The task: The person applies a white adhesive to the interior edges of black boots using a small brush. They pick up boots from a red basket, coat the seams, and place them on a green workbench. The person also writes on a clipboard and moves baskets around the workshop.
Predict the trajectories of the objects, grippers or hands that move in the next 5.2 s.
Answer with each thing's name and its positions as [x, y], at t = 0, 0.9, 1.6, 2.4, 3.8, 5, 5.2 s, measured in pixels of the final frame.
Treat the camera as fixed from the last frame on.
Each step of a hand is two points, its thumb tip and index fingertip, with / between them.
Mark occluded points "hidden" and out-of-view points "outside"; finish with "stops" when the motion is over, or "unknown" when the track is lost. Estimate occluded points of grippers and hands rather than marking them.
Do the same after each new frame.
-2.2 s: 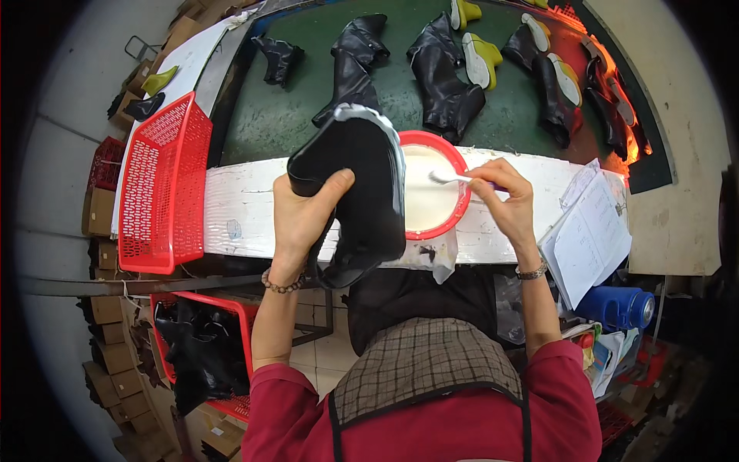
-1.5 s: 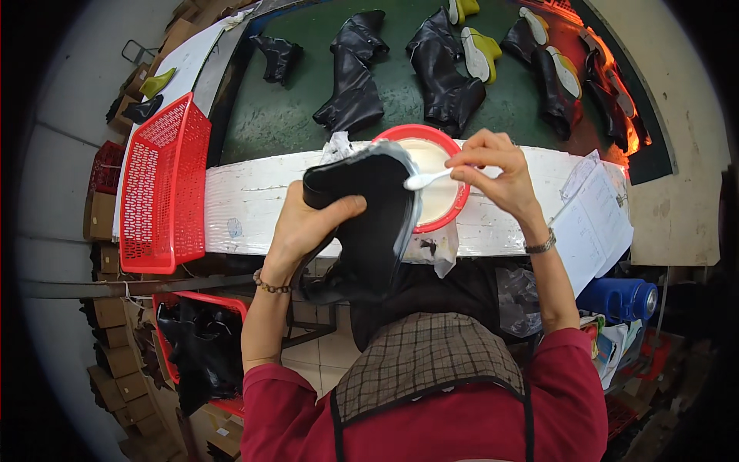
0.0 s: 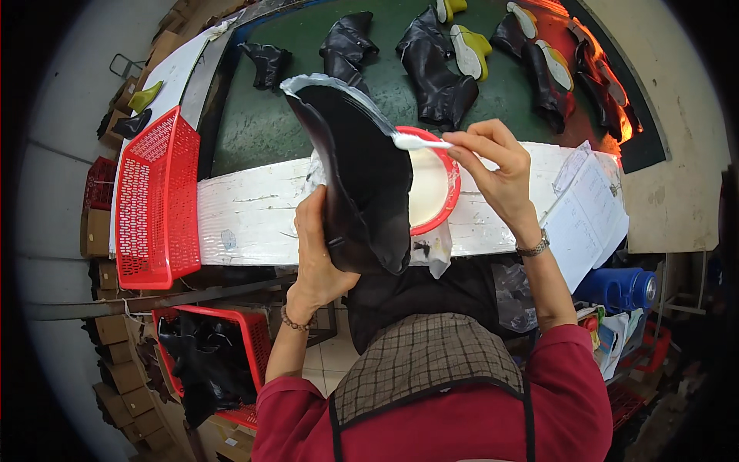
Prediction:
small white glue brush: [432, 143] [429, 188] [446, 172] [424, 165] [461, 177] stops
black leather boot upper: [360, 179] [290, 145] [324, 150] [343, 224] [255, 111] [264, 118] [266, 117]
left hand: [363, 247]/[316, 187] [343, 211]/[278, 189] [328, 212]/[272, 161] [275, 287]/[302, 234] [262, 139]/[249, 112] [238, 140]/[242, 143] [231, 175]/[250, 184]
right hand: [453, 154]/[454, 139] [447, 189]/[444, 172] [460, 175]/[459, 169] [441, 163]/[439, 152] [475, 167]/[474, 180] stops

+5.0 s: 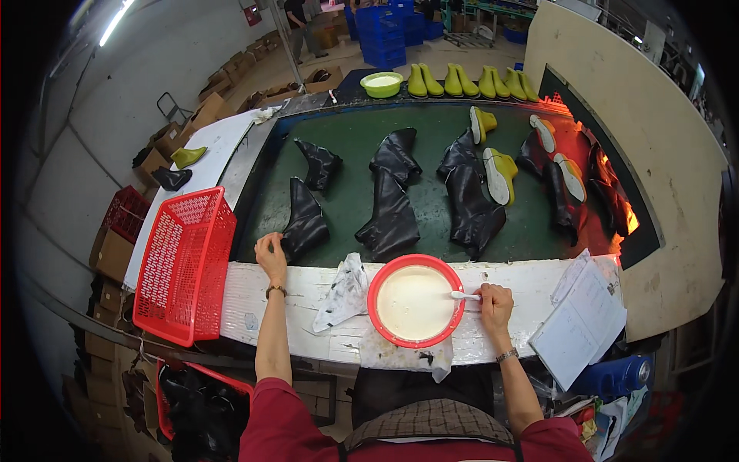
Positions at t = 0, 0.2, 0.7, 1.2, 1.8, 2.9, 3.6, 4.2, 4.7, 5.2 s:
left hand: [275, 234]/[277, 237] [265, 265]/[281, 278] [320, 374]/[324, 376] [350, 391]/[351, 392] [354, 385]/[354, 386] [360, 383]/[357, 383] [361, 378]/[357, 378] [364, 379]/[359, 378] [364, 380]/[359, 379] [367, 393]/[360, 392]

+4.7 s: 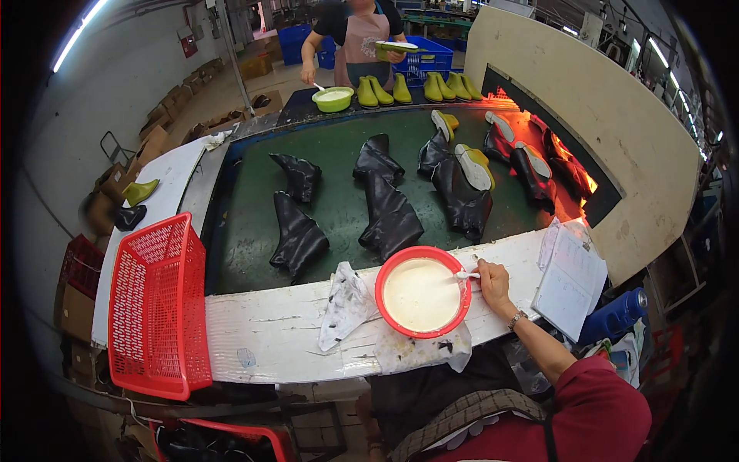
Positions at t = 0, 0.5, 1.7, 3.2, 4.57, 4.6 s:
black leather boot upper: hidden hidden [199, 444] [282, 340] [279, 337] [276, 338]
left hand: [368, 398]/[361, 399] [374, 411]/[366, 411] [217, 443]/[167, 443] [278, 327]/[255, 310] [277, 321]/[245, 311] [275, 322]/[244, 312]
right hand: [480, 261]/[474, 277] [481, 259]/[475, 271] [479, 263]/[471, 267] [468, 272]/[466, 277] [474, 267]/[469, 256] [473, 267]/[467, 256]

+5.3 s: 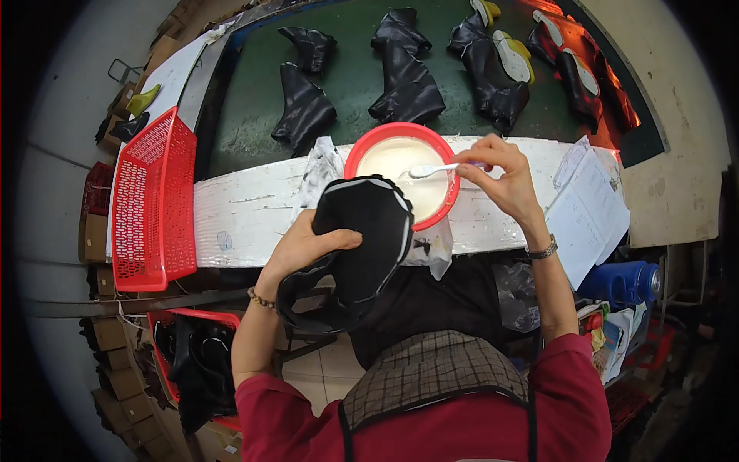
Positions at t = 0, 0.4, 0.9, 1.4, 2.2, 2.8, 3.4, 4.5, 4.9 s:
small white glue brush: [446, 167] [433, 174] [410, 156] [377, 200] [445, 157] [445, 143] [421, 203] [410, 164] [403, 171]
black leather boot upper: [356, 248] [352, 225] [368, 248] [328, 140] [346, 176] [371, 184] [291, 135] [341, 233] [353, 241]
left hand: [357, 234]/[356, 227] [346, 201]/[347, 201] [375, 236]/[374, 225] [337, 154]/[297, 112] [357, 237]/[311, 176] [370, 250]/[332, 183] [362, 197]/[267, 177] [270, 281]/[294, 231] [274, 284]/[300, 240]
right hand: [458, 173]/[456, 161] [445, 178]/[446, 168] [428, 155]/[423, 144] [366, 208]/[357, 178] [460, 164]/[458, 157] [454, 152]/[456, 139] [439, 211]/[440, 193] [431, 166]/[429, 154] [423, 173]/[419, 162]

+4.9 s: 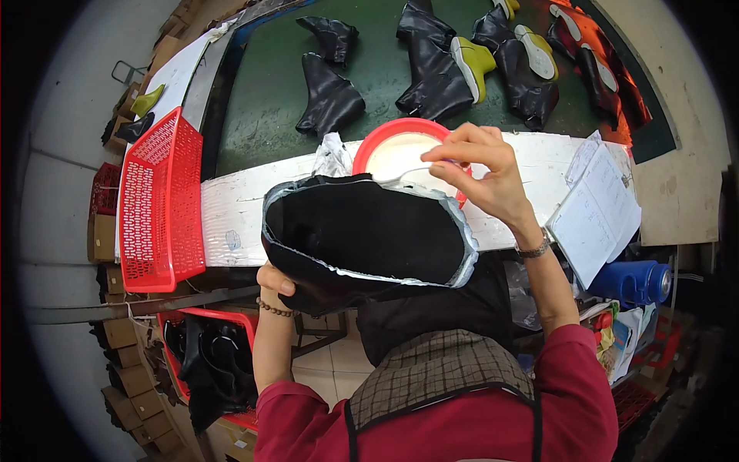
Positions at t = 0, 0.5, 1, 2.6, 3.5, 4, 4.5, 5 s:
small white glue brush: [416, 170] [420, 168] [393, 173] [502, 143] [498, 134] stops
black leather boot upper: [364, 240] [384, 248] [396, 251] [262, 76] [270, 68] stops
black leather boot upper: hidden hidden hidden hidden [200, 359] [202, 357] [176, 377] [185, 296]
left hand: [284, 284]/[310, 240] [297, 293]/[331, 237] [315, 295]/[351, 226] [260, 101]/[243, 99] [205, 408]/[184, 411] [227, 392]/[198, 375] [187, 396]/[179, 396] [190, 326]/[169, 313]
right hand: [436, 172]/[432, 161] [444, 168]/[441, 155] [419, 170]/[411, 153] [506, 160]/[499, 160] [502, 152]/[495, 153] [501, 152]/[497, 148] [500, 153]/[494, 151] [506, 155]/[497, 153]

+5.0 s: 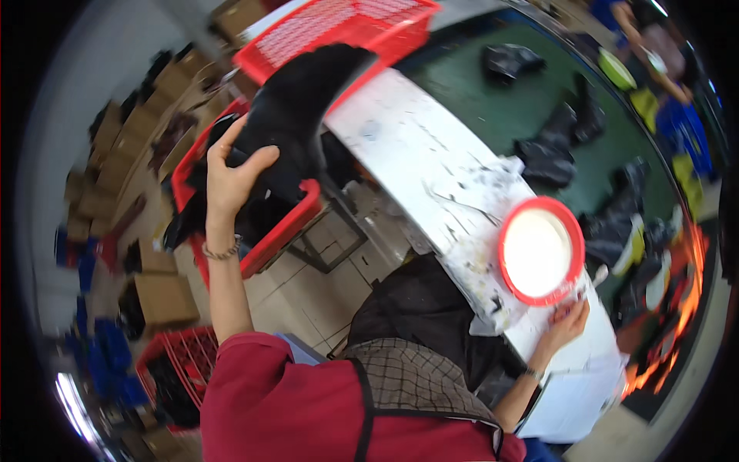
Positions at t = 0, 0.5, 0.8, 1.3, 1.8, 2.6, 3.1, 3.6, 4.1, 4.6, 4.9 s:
small white glue brush: [591, 285] [559, 288] [559, 289] [551, 262] [554, 255] [557, 291] [554, 278] [560, 273] [553, 283] [537, 296] [521, 309]
black leather boot upper: [289, 121] [429, 162] [432, 159] [461, 263] [459, 255] [451, 180] [485, 203] [494, 218] [513, 191] [498, 137] [561, 194]
left hand: [275, 148]/[268, 118] [438, 179]/[436, 121] [439, 158]/[434, 130] [471, 248]/[483, 226] [469, 244]/[491, 214] [421, 218]/[454, 156] [429, 228]/[487, 200] [443, 249]/[471, 188] [473, 241]/[470, 155] [474, 244]/[477, 163] [476, 249]/[520, 160]
right hand: [582, 302]/[578, 294] [565, 303]/[568, 300] [562, 302]/[568, 296] [559, 278]/[568, 267] [560, 272]/[566, 261] [564, 302]/[568, 299] [558, 290]/[563, 284] [563, 283]/[572, 275] [549, 294]/[564, 286] [536, 308]/[552, 298] [523, 320]/[539, 309]

